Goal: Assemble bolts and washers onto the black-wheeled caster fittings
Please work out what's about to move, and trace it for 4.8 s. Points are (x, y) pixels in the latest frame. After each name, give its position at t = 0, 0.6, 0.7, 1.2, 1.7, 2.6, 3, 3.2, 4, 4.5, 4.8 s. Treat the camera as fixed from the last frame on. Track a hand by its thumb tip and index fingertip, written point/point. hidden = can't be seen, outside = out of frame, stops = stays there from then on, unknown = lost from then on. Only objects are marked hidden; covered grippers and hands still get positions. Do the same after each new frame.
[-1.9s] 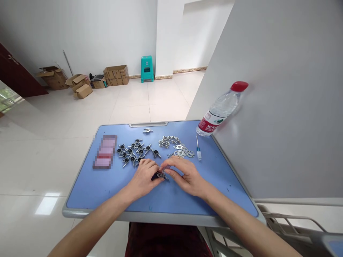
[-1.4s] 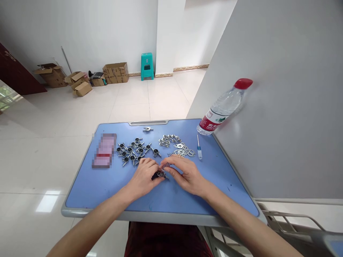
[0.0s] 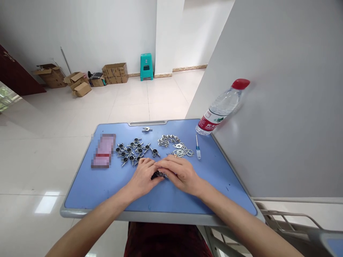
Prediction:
right hand: (163, 168)/(153, 165) (164, 171)/(152, 168) (163, 169)/(153, 167) (164, 171)/(150, 167) (161, 168)/(154, 166) (159, 167)/(158, 167) (163, 166)/(156, 164) (163, 168)/(157, 166) (161, 166)/(163, 169) stops

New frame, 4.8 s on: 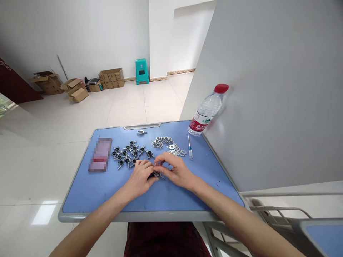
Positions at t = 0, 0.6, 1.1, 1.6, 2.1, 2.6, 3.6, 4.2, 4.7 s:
right hand: (155, 166)/(156, 167) (158, 169)/(156, 168) (156, 167)/(155, 167) (157, 169)/(156, 168) (164, 163)/(163, 161) (164, 165)/(161, 166) (161, 170)/(158, 170) (162, 166)/(160, 167) (163, 166)/(159, 167)

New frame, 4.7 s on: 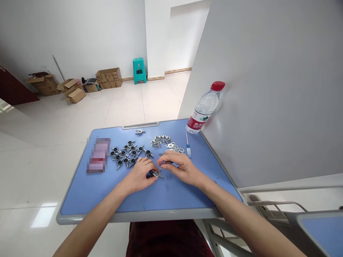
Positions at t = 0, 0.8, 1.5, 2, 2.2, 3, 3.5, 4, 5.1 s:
black and metal caster fitting: (155, 173) (156, 174) (155, 174) (155, 174) (156, 174) (155, 174) (156, 174) (156, 174) (126, 134)
red-handled screwdriver: (162, 165) (162, 164) (162, 164) (162, 163) (162, 163) (162, 164) (162, 163) (161, 164) (176, 151)
left hand: (155, 176)/(156, 175) (156, 177)/(157, 175) (156, 176)/(157, 175) (156, 176)/(157, 175) (156, 177)/(157, 174) (158, 176)/(157, 174) (158, 177)/(157, 174) (158, 177)/(157, 173) (129, 135)/(129, 134)
right hand: (162, 165)/(157, 166) (162, 164)/(158, 166) (161, 164)/(159, 165) (162, 163)/(158, 165) (162, 163)/(158, 165) (162, 164)/(158, 162) (162, 165)/(158, 164) (162, 165)/(158, 165) (168, 152)/(166, 150)

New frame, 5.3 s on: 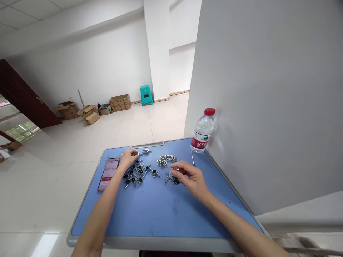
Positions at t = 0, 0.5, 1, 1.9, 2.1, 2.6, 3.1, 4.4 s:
black and metal caster fitting: (154, 172) (154, 172) (154, 172) (159, 185) (163, 191) stops
red-handled screwdriver: (180, 170) (179, 168) (183, 164) (188, 170) (187, 172) (194, 170) hidden hidden
left hand: (138, 153)/(137, 150) (142, 164)/(146, 159) (151, 178)/(155, 169) (155, 186)/(160, 187) (159, 192)/(164, 192) (160, 195)/(161, 193) (159, 194)/(160, 193) (162, 194)/(161, 191)
right hand: (172, 171)/(170, 169) (174, 168)/(173, 167) (178, 164)/(178, 163) (183, 157)/(181, 158) (181, 159)/(180, 160) (186, 157)/(184, 159) (174, 162)/(172, 163) (170, 167)/(169, 168)

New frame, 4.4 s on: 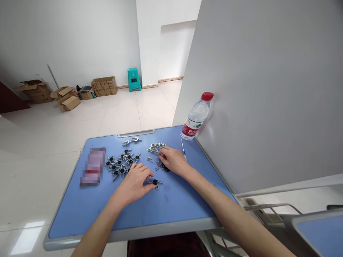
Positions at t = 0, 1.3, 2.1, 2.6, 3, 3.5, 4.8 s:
silver round-headed bolt piece: (160, 155) (156, 181) stops
black ring washer: (174, 170) (174, 170) (174, 170) (174, 170) (175, 170) (177, 174) (162, 177)
right hand: (161, 155)/(159, 157) (163, 180)/(161, 184) (162, 182)/(160, 184) (178, 156)/(176, 159) (179, 169)/(176, 170) (179, 170)/(180, 174) (167, 174)/(164, 179)

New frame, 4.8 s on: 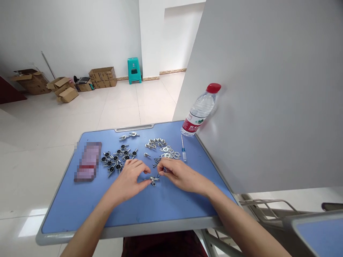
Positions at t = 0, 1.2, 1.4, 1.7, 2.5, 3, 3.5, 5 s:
red-handled screwdriver: (166, 170) (174, 156) hidden hidden hidden hidden (166, 168) (165, 173)
black ring washer: (159, 175) hidden hidden hidden hidden hidden (153, 179) hidden
flat silver washer plate: hidden hidden hidden hidden (168, 155) (170, 154) (151, 167) (156, 179)
left hand: (150, 178)/(150, 177) (152, 182)/(151, 181) (151, 182)/(152, 180) (150, 180)/(152, 180) (151, 182)/(152, 180) (151, 181)/(152, 179) (149, 167)/(153, 170) (148, 181)/(155, 177)
right hand: (164, 172)/(161, 177) (166, 156)/(165, 159) (171, 151)/(169, 154) (173, 150)/(171, 153) (171, 156)/(166, 154) (173, 156)/(170, 157) (153, 166)/(153, 170) (165, 176)/(163, 183)

